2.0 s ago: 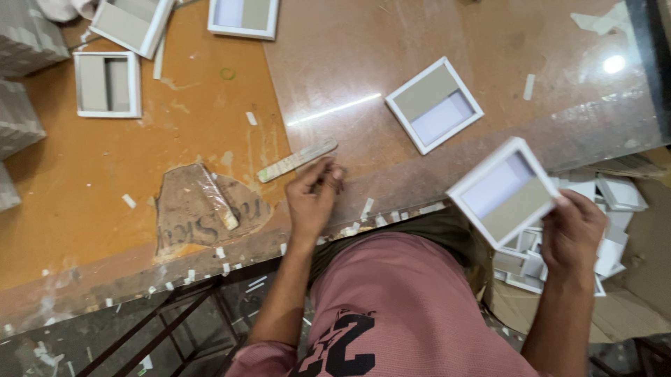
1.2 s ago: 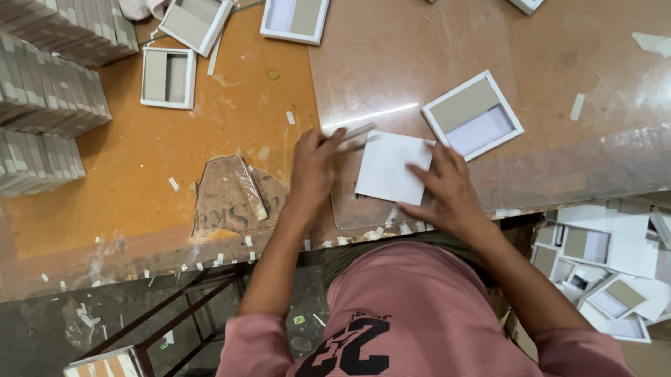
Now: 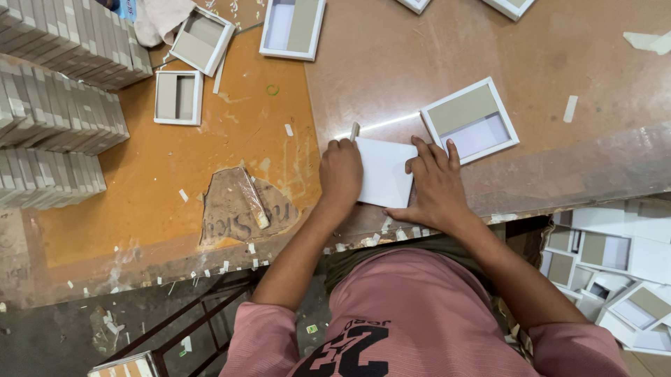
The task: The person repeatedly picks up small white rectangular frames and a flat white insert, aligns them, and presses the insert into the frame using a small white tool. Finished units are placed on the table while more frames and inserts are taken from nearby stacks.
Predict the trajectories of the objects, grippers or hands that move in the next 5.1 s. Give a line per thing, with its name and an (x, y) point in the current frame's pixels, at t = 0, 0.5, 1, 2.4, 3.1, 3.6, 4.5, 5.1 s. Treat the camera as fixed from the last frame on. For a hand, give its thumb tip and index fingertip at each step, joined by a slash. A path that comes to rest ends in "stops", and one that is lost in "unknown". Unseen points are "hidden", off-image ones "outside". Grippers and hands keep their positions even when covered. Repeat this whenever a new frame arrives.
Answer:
white shallow box with grey insert: (470, 123) (470, 123) (470, 123) (470, 123) (470, 123) (470, 123) (470, 123) (494, 148)
flat pale smoothing stick: (349, 152) (359, 159) (407, 181) (363, 167) (343, 207) (397, 223) (361, 218) (356, 205)
left hand: (354, 146)/(348, 152) (360, 158)/(355, 131) (401, 182)/(406, 165) (377, 175)/(395, 165) (360, 215)/(372, 207) (402, 220)/(406, 211) (363, 198)/(367, 194) (364, 196)/(367, 171)
right hand: (389, 212)/(412, 171) (386, 216)/(420, 141) (388, 220)/(422, 148) (389, 220)/(413, 147) (387, 229)/(395, 162) (401, 208)/(400, 151) unknown

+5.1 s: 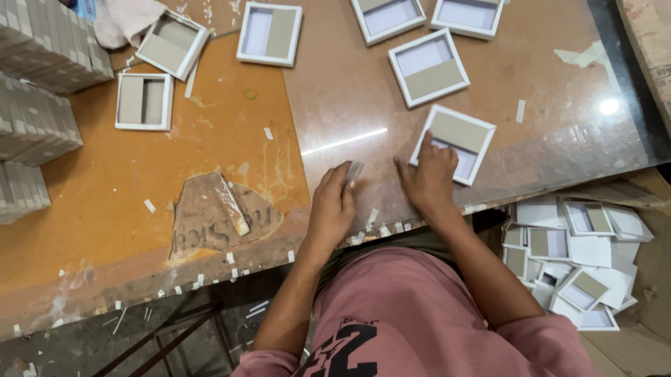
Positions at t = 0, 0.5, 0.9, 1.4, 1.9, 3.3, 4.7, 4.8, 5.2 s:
white shallow box with grey insert: (453, 145) (416, 175) (394, 183) (388, 174) (379, 171) (395, 166) (361, 183) (359, 181) (354, 187)
flat pale smoothing stick: (344, 191) (369, 175) (395, 218) (364, 182) (376, 211) (371, 207) (338, 190) (341, 185) (297, 142)
left hand: (349, 184)/(350, 160) (364, 175)/(373, 149) (390, 217)/(412, 188) (356, 187)/(370, 161) (371, 222)/(386, 196) (365, 213)/(383, 196) (340, 195)/(341, 171) (344, 200)/(349, 181) (310, 148)/(306, 125)
right hand: (396, 163)/(432, 132) (405, 201)/(405, 182) (414, 210)/(398, 195) (394, 216)/(387, 190) (408, 207)/(382, 193) (389, 216)/(383, 173) (379, 216)/(368, 186) (379, 213)/(368, 186) (386, 205)/(371, 186)

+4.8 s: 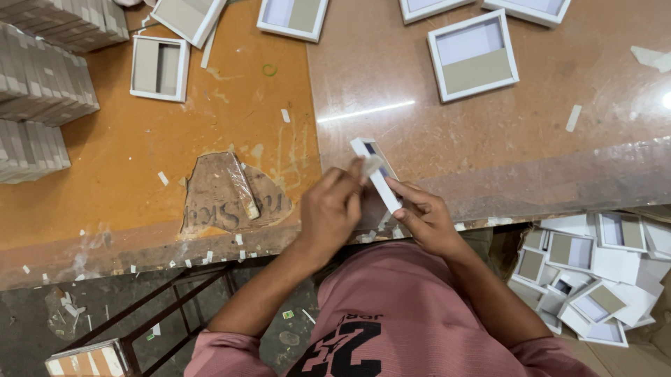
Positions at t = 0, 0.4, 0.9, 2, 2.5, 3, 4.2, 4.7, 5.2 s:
white shallow box with grey insert: (377, 176) (371, 180) (383, 175) (398, 161) (387, 148) (389, 152) (399, 164) (418, 181) (391, 206)
flat pale smoothing stick: (358, 180) (316, 127) (367, 176) (373, 136) (377, 173) (344, 143) (344, 186) (298, 156) (298, 156)
left hand: (359, 196)/(367, 177) (328, 135)/(327, 110) (370, 178)/(375, 148) (381, 134)/(389, 123) (402, 180)/(408, 172) (357, 137)/(361, 122) (343, 189)/(352, 179) (385, 162)/(391, 146) (368, 192)/(374, 175)
right hand: (395, 212)/(387, 181) (404, 204)/(390, 180) (402, 202)/(390, 186) (422, 199)/(459, 167) (386, 182)/(440, 142) (377, 193)/(432, 145) (401, 197)/(439, 148) (480, 166)/(415, 185) (429, 185)/(423, 171)

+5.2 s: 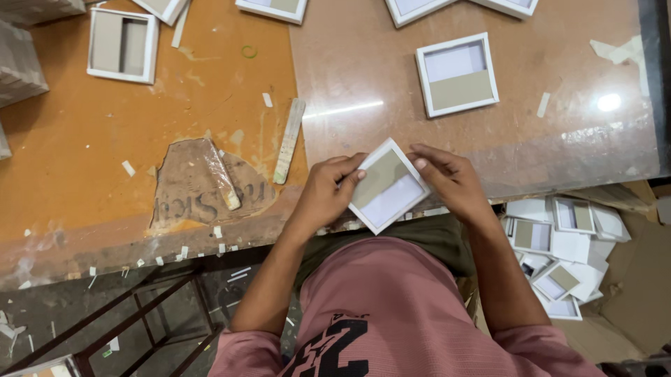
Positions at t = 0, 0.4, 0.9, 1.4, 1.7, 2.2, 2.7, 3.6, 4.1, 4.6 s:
white shallow box with grey insert: (385, 185) (392, 197) (387, 201) (382, 204) (408, 133) (372, 140) (385, 158) (478, 179) hidden hidden
white shallow box with grey insert: (457, 75) (457, 75) (457, 75) (457, 75) (457, 75) (457, 75) (457, 75) (457, 75) (457, 75) (384, 117)
flat pale smoothing stick: (289, 140) (289, 140) (289, 140) (289, 140) (289, 140) (289, 140) (289, 140) (289, 140) (290, 132) (327, 141)
left hand: (362, 171)/(367, 154) (374, 192)/(380, 166) (376, 207)/(380, 175) (369, 190)/(371, 166) (353, 166)/(352, 137) (354, 155)/(345, 132) (334, 146)/(346, 141) (319, 150)/(315, 135) (290, 147)/(281, 137) (328, 149)/(326, 125)
right hand: (420, 163)/(412, 151) (424, 175)/(412, 169) (425, 183)/(414, 180) (425, 172)/(409, 179) (437, 150)/(431, 144) (422, 130)/(426, 129) (430, 149)/(410, 136) (530, 205)/(509, 184) (568, 202)/(590, 188) (367, 162)/(380, 115)

